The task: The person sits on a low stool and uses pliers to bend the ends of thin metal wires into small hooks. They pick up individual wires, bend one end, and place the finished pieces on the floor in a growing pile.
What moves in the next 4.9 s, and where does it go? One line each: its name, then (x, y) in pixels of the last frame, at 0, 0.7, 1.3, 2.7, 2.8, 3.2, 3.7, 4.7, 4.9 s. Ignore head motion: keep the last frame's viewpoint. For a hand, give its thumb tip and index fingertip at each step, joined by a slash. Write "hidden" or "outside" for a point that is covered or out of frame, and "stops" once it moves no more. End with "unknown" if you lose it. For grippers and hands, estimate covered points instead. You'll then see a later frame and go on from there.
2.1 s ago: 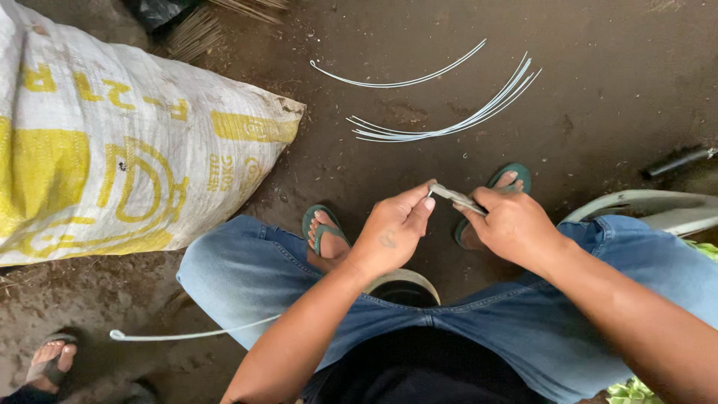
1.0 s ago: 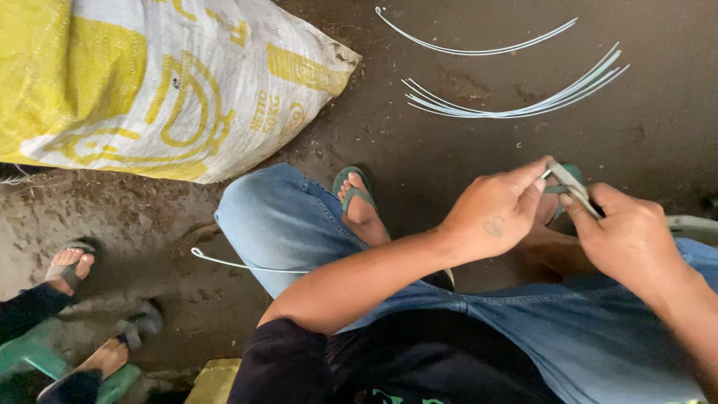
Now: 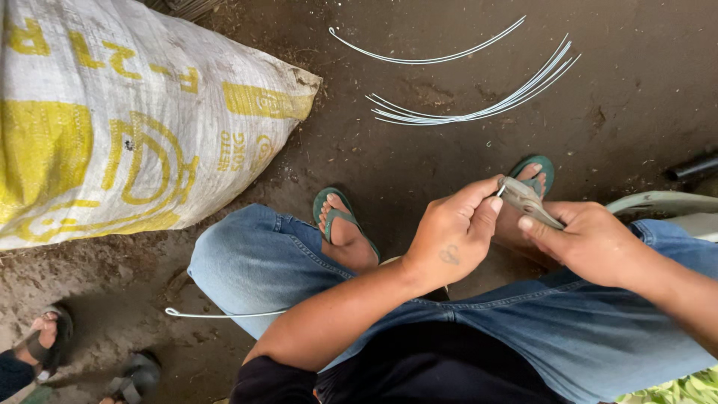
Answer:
metal slip-joint pliers: (532, 206) (546, 230) (513, 183) (517, 196) (516, 197) (516, 197) (556, 150) outside outside
thin curved metal wire: (280, 313) (290, 316) (288, 343) (292, 355) (296, 352) (302, 345) (315, 339) (430, 171) (419, 101)
left hand: (498, 200)/(504, 177) (508, 220)/(506, 217) (464, 191)/(470, 162) (482, 198)/(483, 178) (482, 199)/(482, 178) (483, 197)/(484, 178) (479, 207)/(475, 184) (433, 177)/(444, 170) (423, 109)/(438, 101)
right hand: (519, 221)/(537, 243) (538, 244)/(557, 275) (515, 204)/(506, 206) (539, 211)/(536, 184) (538, 211)/(534, 185) (531, 213)/(531, 187) (537, 164)/(524, 170) (692, 65)/(682, 68) outside

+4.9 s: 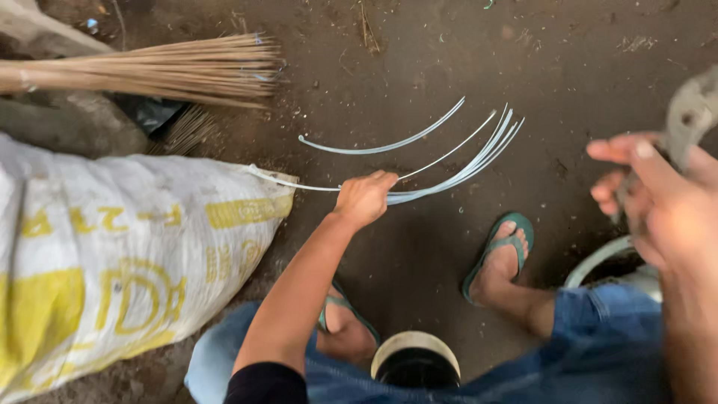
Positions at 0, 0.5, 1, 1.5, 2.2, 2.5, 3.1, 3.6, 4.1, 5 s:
metal slip-joint pliers: (680, 140) (674, 149) (669, 157) (664, 165) (664, 227) (503, 310) (445, 314) (478, 271) (465, 267) (469, 314)
thin curved metal wire: (376, 184) (387, 154) hidden hidden hidden hidden hidden hidden hidden hidden
thin curved metal wire: hidden hidden hidden hidden (571, 260) (469, 314) (439, 355) (419, 384) (423, 343) (419, 304)
left hand: (381, 190)/(393, 181) (396, 156)/(402, 153) (422, 174)/(414, 174) (435, 197)/(433, 192) (482, 360)/(473, 348) (433, 315)/(435, 285) (391, 347)/(398, 335) outside (419, 361)/(431, 345) (419, 320)/(423, 300)
right hand: (647, 152)/(622, 155) (670, 217)/(636, 210) (655, 223)/(627, 218) (635, 191)/(612, 184) (598, 237)/(593, 229) (470, 324)/(468, 316) (432, 338)/(425, 336) (462, 288)/(454, 276) (465, 301)/(451, 275) (502, 333)/(474, 289)

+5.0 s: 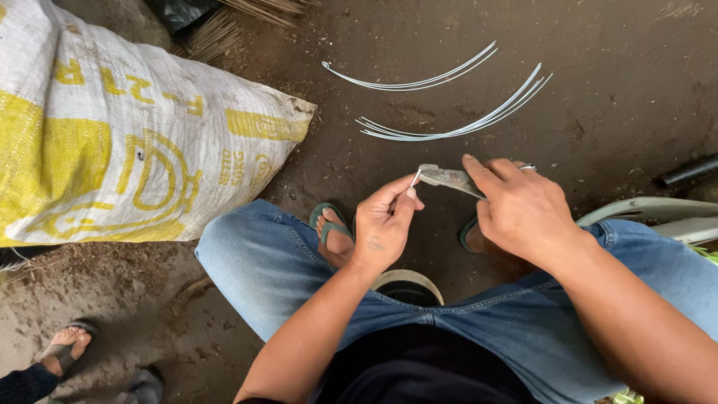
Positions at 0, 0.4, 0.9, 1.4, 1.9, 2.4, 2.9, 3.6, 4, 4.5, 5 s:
metal slip-joint pliers: (460, 182) (460, 183) (458, 186) (455, 172) (447, 150) (448, 159) (446, 161) (445, 161) (446, 165) (445, 185) (448, 223)
thin curved metal wire: (414, 181) (417, 185) (414, 187) (410, 175) (407, 156) (407, 162) (405, 158) (342, 209) (336, 206) (325, 200) (317, 194)
left hand: (412, 194)/(418, 178) (416, 194)/(419, 175) (415, 196)/(418, 178) (410, 183)/(414, 163) (406, 168)/(407, 144) (406, 169)/(412, 156) (408, 165)/(415, 153) (409, 163)/(412, 148) (408, 166)/(412, 151) (404, 180)/(407, 166) (397, 211)/(405, 185)
right hand: (488, 201)/(468, 156) (489, 201)/(469, 164) (489, 203)/(466, 165) (486, 185)/(462, 155) (479, 159)/(454, 134) (480, 167)/(464, 151) (476, 170)/(464, 155) (473, 171)/(458, 157) (468, 174)/(452, 161) (456, 194)/(446, 192) (467, 236)/(446, 235)

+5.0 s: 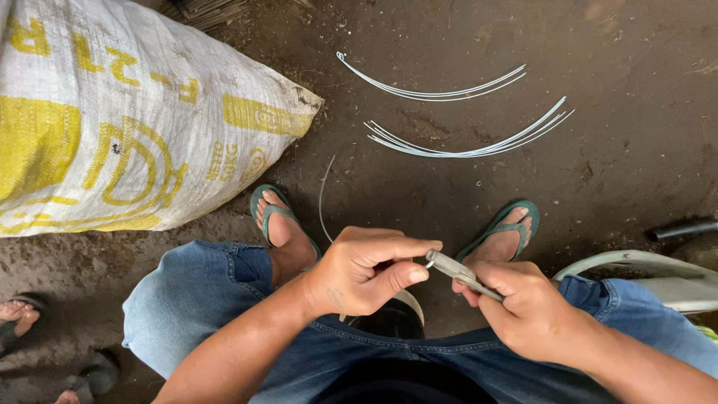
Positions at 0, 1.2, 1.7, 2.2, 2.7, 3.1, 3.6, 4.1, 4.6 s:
metal slip-joint pliers: (464, 276) (459, 218) (466, 195) (472, 193) (472, 200) stops
thin curved metal wire: (330, 238) (396, 171) (419, 170) (428, 178) (441, 186) (442, 191) (441, 196) stops
left hand: (421, 273)/(434, 244) (395, 183)/(405, 161) (416, 183)/(424, 159) (424, 191)/(432, 164) (433, 200)/(437, 174) (437, 207)/(439, 179) (437, 211)/(435, 180) stops
right hand: (484, 294)/(460, 288) (462, 251)/(434, 228) (490, 226)/(470, 177) (494, 222)/(482, 161) (493, 225)/(479, 170) (495, 222)/(480, 172) (496, 217)/(475, 171) stops

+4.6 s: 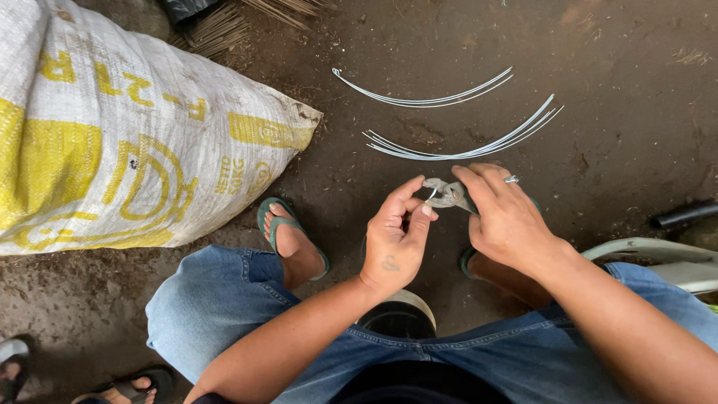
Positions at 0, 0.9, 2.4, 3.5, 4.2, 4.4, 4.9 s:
thin curved metal wire: (431, 195) (431, 197) (441, 196) (439, 196) (358, 256) stops

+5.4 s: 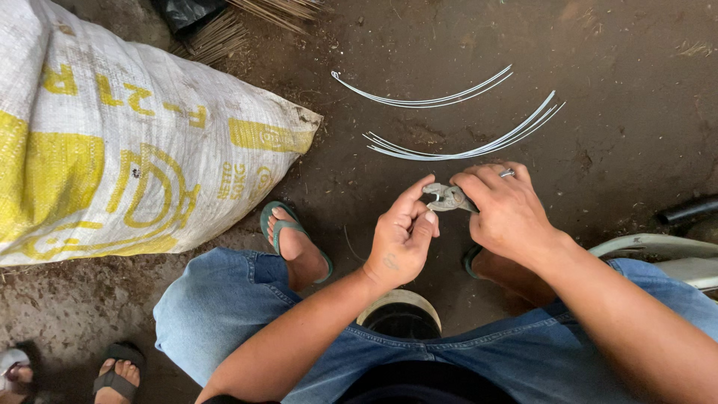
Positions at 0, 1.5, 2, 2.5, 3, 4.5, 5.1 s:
metal slip-joint pliers: (461, 200) (474, 238) (480, 268) (481, 300) (471, 254) (466, 223) (468, 226)
thin curved metal wire: (361, 259) (337, 232) (326, 210) (316, 198) (336, 231) (364, 248) (364, 247)
left hand: (431, 217)/(430, 179) (436, 255)/(443, 222) (436, 280)/(453, 250) (430, 304)/(452, 282) (434, 262)/(449, 230) (433, 228)/(429, 197) (435, 232)/(435, 202)
right hand: (482, 209)/(456, 181) (477, 234)/(464, 215) (481, 255)/(468, 242) (462, 285)/(463, 270) (482, 249)/(460, 214) (484, 239)/(455, 206) (486, 234)/(462, 213)

